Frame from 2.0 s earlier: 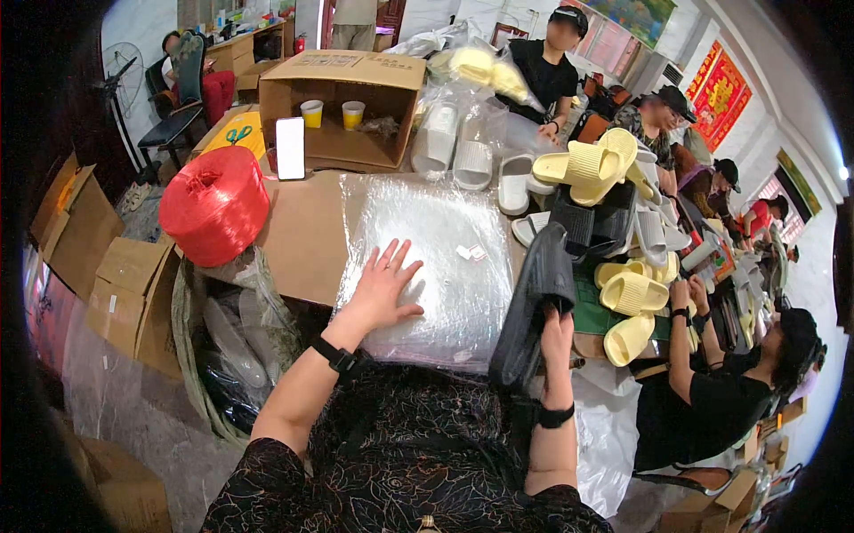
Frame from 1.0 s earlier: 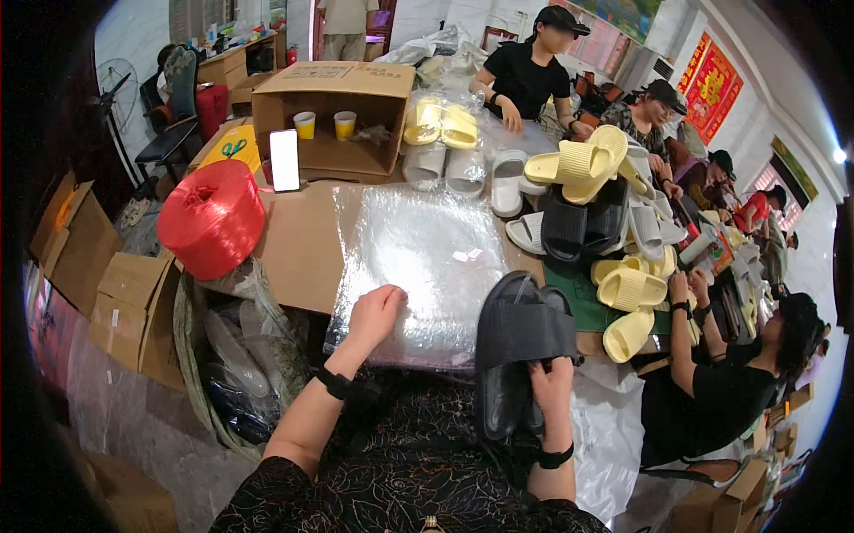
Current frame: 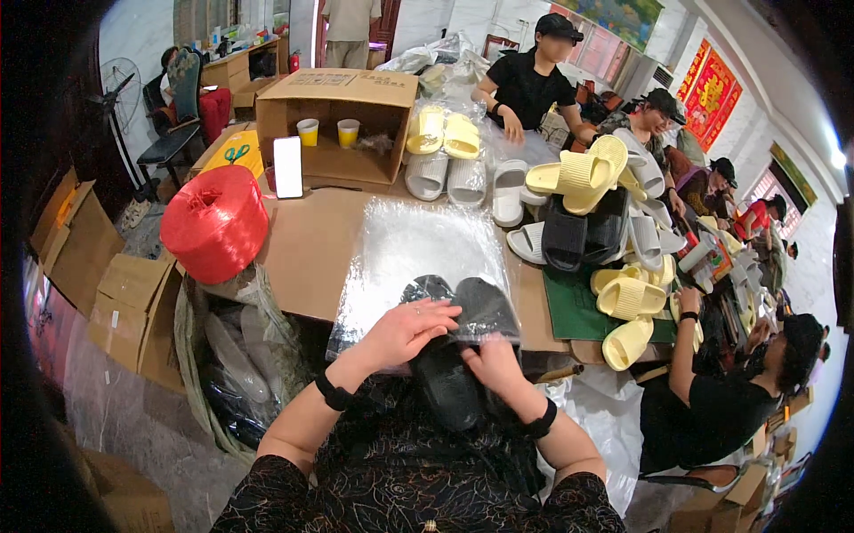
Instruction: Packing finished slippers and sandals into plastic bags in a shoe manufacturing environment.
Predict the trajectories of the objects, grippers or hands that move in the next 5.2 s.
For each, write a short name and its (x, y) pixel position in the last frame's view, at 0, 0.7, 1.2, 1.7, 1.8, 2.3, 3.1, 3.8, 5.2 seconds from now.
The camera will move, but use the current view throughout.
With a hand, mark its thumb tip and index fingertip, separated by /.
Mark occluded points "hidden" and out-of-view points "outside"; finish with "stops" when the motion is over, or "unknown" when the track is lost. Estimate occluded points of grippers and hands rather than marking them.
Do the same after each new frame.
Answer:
pair of black slippers: (460, 340) (431, 265) (434, 272) (436, 275) (436, 275) (437, 278) (441, 268) (436, 272) (337, 272)
clear plastic bag: (427, 277) (432, 281) (432, 285) (435, 288) (432, 288) (434, 288) (438, 273) (431, 282) (327, 281)
left hand: (442, 333)/(452, 327) (441, 350)/(451, 354) (396, 348)/(385, 296) (341, 325)/(348, 304) (340, 314)/(348, 309) (371, 333)/(372, 330) (364, 309)/(369, 307) (395, 341)/(401, 348) (289, 346)/(289, 333)
right hand: (459, 353)/(472, 349) (431, 269)/(444, 274) (430, 338)/(441, 300) (513, 326)/(517, 323) (497, 334)/(507, 324) (506, 341)/(506, 332) (516, 313)/(520, 312) (487, 316)/(508, 305) (454, 347)/(469, 311)

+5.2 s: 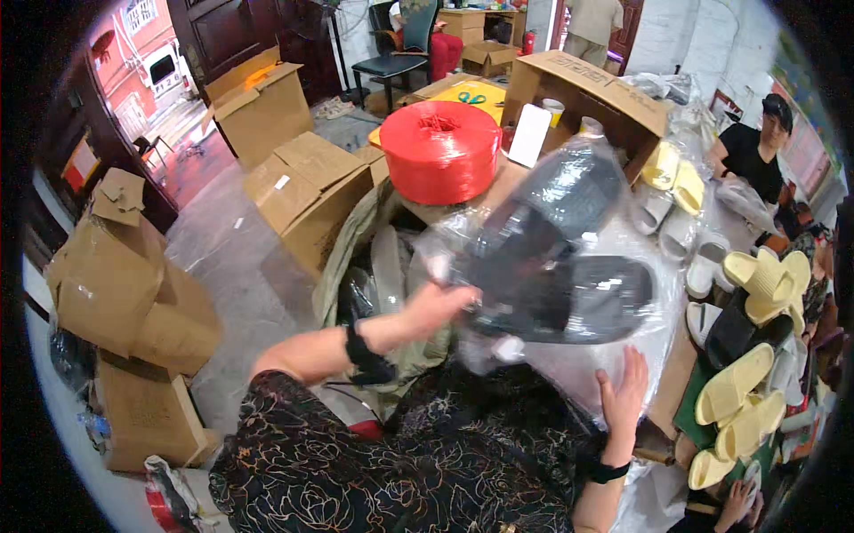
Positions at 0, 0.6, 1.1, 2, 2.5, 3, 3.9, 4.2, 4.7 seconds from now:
pair of black slippers: (554, 253) (366, 258) hidden hidden hidden hidden hidden hidden hidden
clear plastic bag: (540, 256) (364, 261) (366, 266) hidden hidden hidden hidden hidden hidden
pair of yellow slippers: (742, 404) (742, 404) (742, 404) (742, 404) (743, 407) (733, 393) (622, 320) (630, 308) (630, 312)
left hand: (473, 292)/(475, 280) (357, 243)/(341, 228) (368, 288)/(354, 272) (573, 337)/(589, 318) (575, 341)/(586, 324) stops
right hand: (599, 377)/(629, 354) (598, 372)/(627, 352) (596, 374)/(626, 355) (590, 371)/(620, 352) (733, 407)/(767, 399) (713, 397)/(728, 395) (632, 335)/(648, 327) (638, 323)/(645, 312) (638, 310)/(644, 319)

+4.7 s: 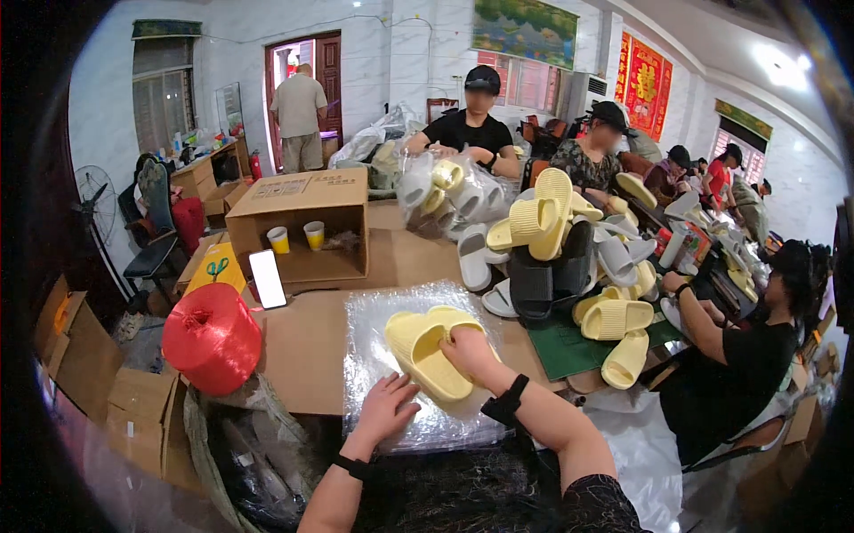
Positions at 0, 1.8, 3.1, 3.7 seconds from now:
pair of yellow slippers: (438, 349) (523, 396) (539, 396) (531, 398)
left hand: (418, 408)/(415, 389) (421, 425)/(410, 397) (415, 390)/(419, 387) (429, 414)/(427, 398)
right hand: (440, 345)/(452, 344) (534, 395)/(536, 397) (548, 397)/(552, 398) (538, 403)/(547, 404)

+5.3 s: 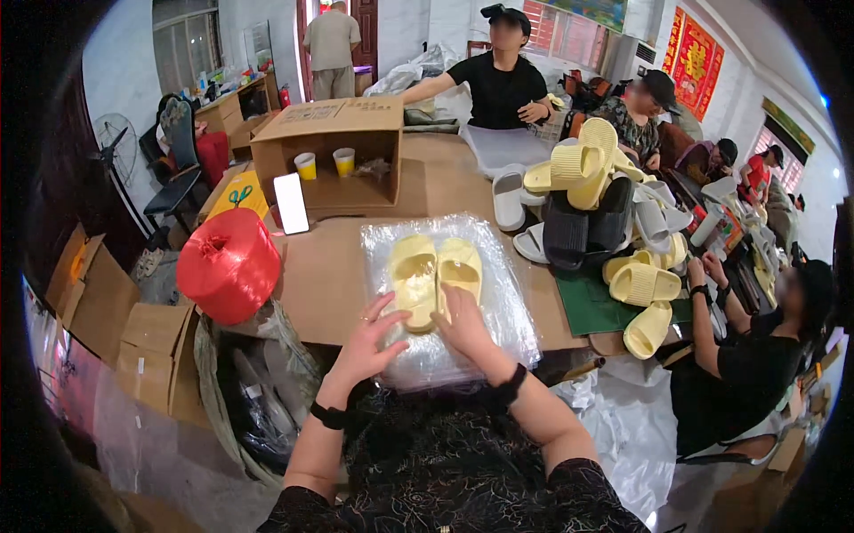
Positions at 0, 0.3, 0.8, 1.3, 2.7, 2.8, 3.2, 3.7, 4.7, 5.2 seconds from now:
pair of yellow slippers: (435, 280) (435, 282) (434, 276) (435, 269) (433, 277) (434, 275) (443, 288) (443, 285) (449, 283) (447, 263)
clear plastic bag: (443, 296) (444, 296) (443, 294) (446, 293) (441, 284) (442, 282) (443, 290) (443, 288) (449, 281) (447, 260)
left hand: (403, 340)/(408, 318) (399, 344)/(383, 297) (402, 353)/(392, 310) (400, 355)/(394, 315) (363, 344)/(361, 346) (365, 334)/(364, 338) (379, 322)/(373, 323) (423, 343)/(426, 316) (418, 322)/(400, 308) (426, 324)/(431, 308)
right hand: (439, 302)/(448, 291) (457, 335)/(468, 308) (438, 325)/(469, 303) (440, 319)/(471, 305) (520, 329)/(519, 332) (523, 321)/(520, 325) (513, 316)/(516, 320) (513, 315)/(519, 307) (480, 311)/(487, 319) (492, 304)/(501, 293)

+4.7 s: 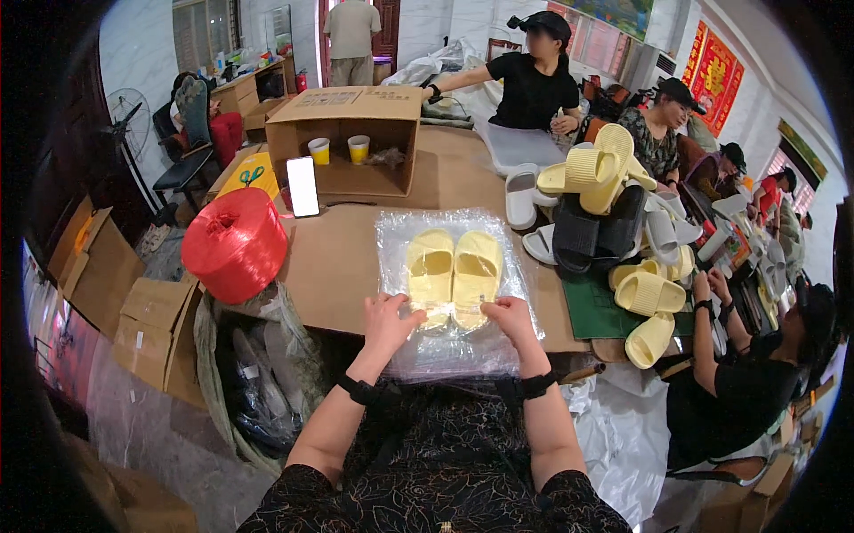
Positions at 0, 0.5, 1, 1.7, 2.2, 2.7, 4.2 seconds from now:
pair of yellow slippers: (454, 277) (453, 257) (414, 271) (227, 347) (217, 339) hidden hidden
clear plastic bag: (454, 276) (450, 255) (396, 272) (225, 347) (216, 339) hidden hidden
left hand: (420, 315)/(403, 300) (428, 317)/(434, 301) (406, 346)/(405, 315) (243, 390)/(229, 383) (228, 364)/(213, 358) (244, 355)/(234, 342) (407, 324)/(402, 297)
right hand: (483, 308)/(489, 316) (495, 301)/(505, 291) (469, 338)/(472, 314) (509, 325)/(515, 327) (510, 329)/(517, 331) (501, 331)/(508, 331) (631, 310)/(642, 310)

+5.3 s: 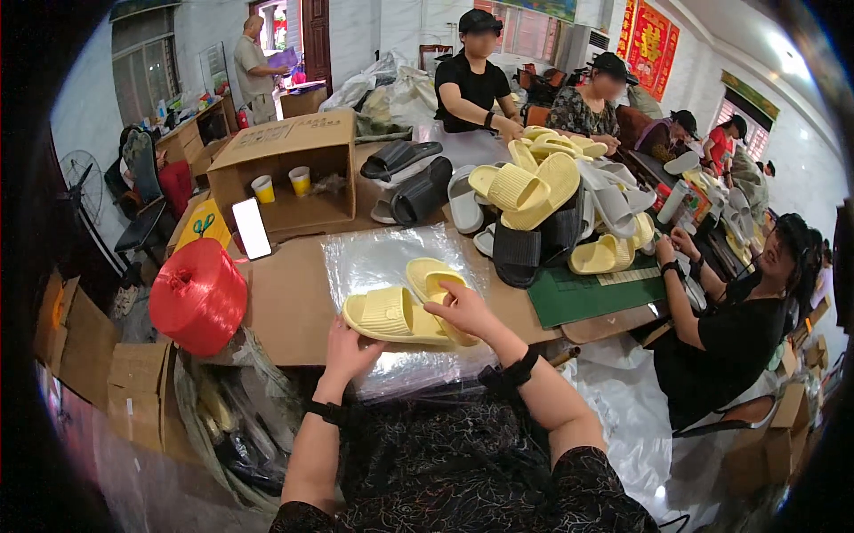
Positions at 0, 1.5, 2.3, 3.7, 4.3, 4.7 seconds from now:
pair of yellow slippers: (418, 309) (431, 308) (552, 330) (477, 392) (474, 374) (423, 322)
left hand: (383, 342)/(375, 319) (384, 342)/(372, 317) (397, 350)/(380, 311) (413, 356)/(410, 348) (416, 342)/(420, 335) (431, 351)/(436, 343)
right hand: (425, 309)/(438, 290) (429, 305)/(443, 305) (561, 332)/(564, 337) (497, 392)/(504, 389) (478, 375)/(491, 374) (430, 333)/(438, 326)

